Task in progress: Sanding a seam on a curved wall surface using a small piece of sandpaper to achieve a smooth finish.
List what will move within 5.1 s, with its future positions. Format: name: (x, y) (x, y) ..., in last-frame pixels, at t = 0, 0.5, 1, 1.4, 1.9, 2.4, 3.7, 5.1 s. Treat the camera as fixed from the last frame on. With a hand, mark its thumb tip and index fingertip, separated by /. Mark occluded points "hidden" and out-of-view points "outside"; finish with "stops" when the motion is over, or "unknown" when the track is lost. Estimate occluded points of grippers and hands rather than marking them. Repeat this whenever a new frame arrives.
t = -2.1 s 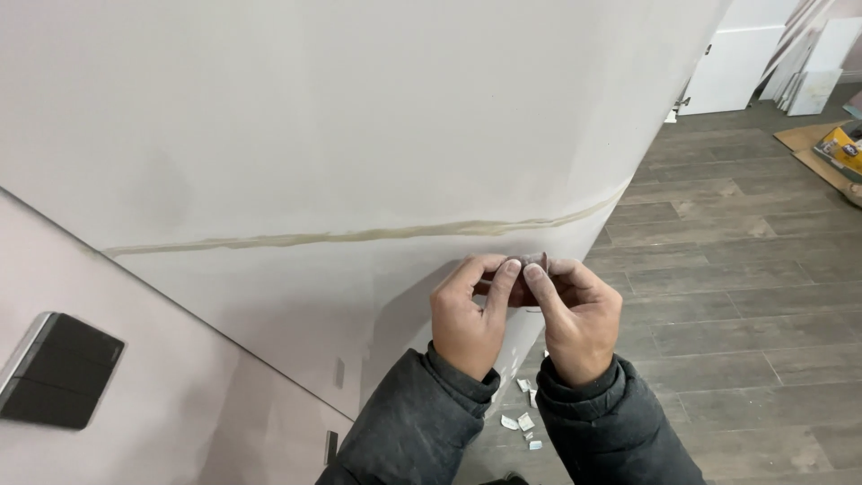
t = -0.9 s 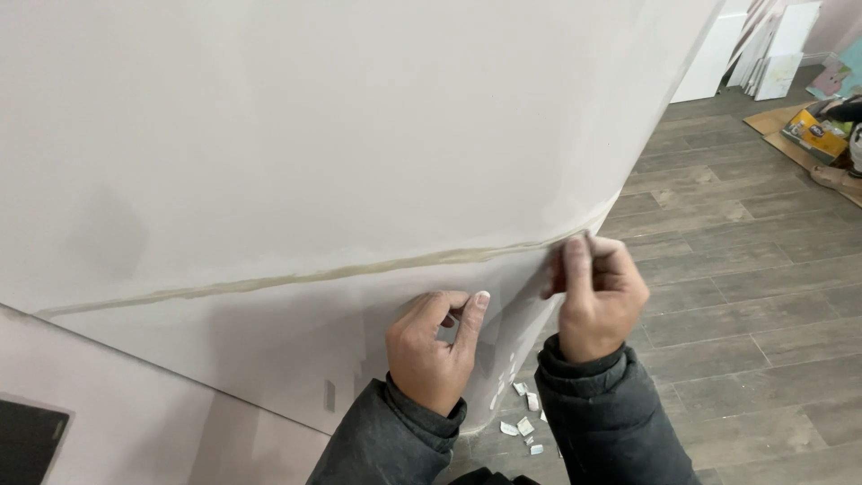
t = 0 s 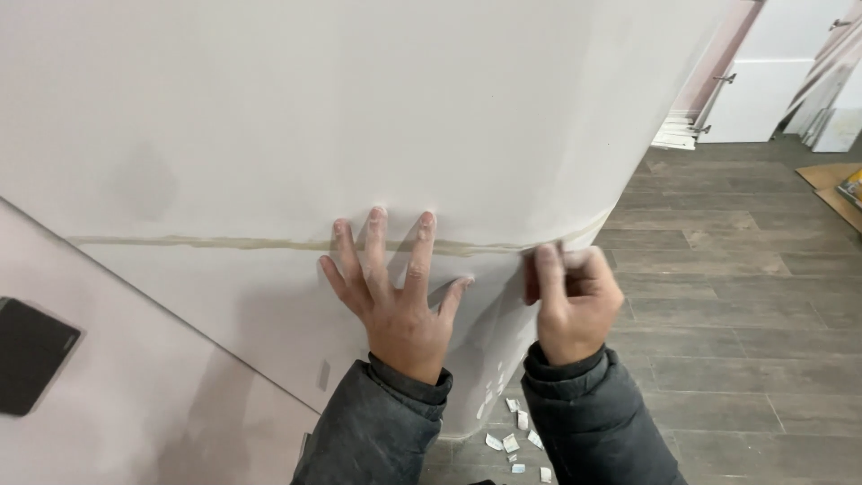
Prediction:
right hand: (546, 248)/(546, 274) (531, 264)/(555, 286) (520, 261)/(519, 280) (543, 261)/(540, 275) (532, 263)/(528, 281) (542, 259)/(535, 276) (544, 254)/(533, 288) (542, 256)/(533, 285)

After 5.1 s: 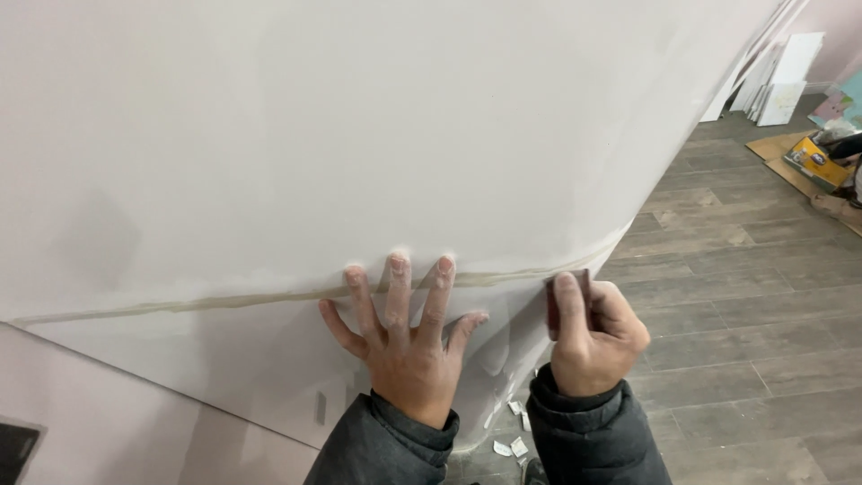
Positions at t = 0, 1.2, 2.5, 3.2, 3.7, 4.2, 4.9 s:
small reddish-brown sandpaper piece: (568, 300) (547, 295) (575, 287) (606, 272) (596, 278) (591, 281) (597, 270)
left hand: (485, 309)/(446, 263) (488, 307)/(444, 263) (487, 315)/(440, 268) (490, 308)/(445, 263) (366, 445)/(376, 433) (396, 469)/(415, 444) (523, 296)/(535, 229)
right hand: (567, 276)/(560, 308) (542, 275)/(531, 306) (571, 268)/(560, 298) (600, 253)/(590, 295) (600, 256)/(591, 293) (592, 259)/(588, 298) (589, 252)/(594, 294)

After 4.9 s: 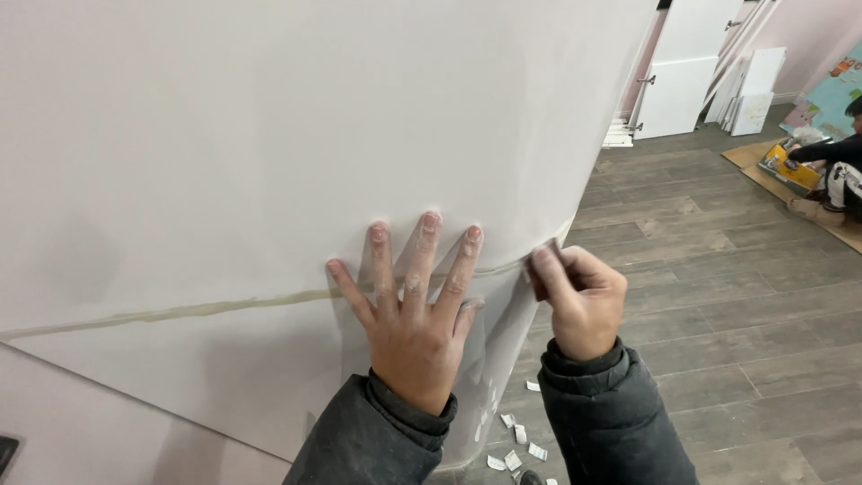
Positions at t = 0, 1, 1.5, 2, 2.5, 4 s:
small reddish-brown sandpaper piece: (543, 268) (548, 270) (551, 272) (541, 272) (541, 277) (511, 289)
left hand: (480, 296)/(476, 231) (469, 291)/(466, 235) (469, 292)/(467, 239) (468, 286)/(468, 237) (472, 294)/(470, 236) (452, 283)/(461, 249)
right hand: (535, 252)/(541, 290) (540, 252)/(536, 285) (549, 248)/(546, 289) (545, 248)/(546, 295) (541, 254)/(534, 295) (516, 267)/(515, 305)

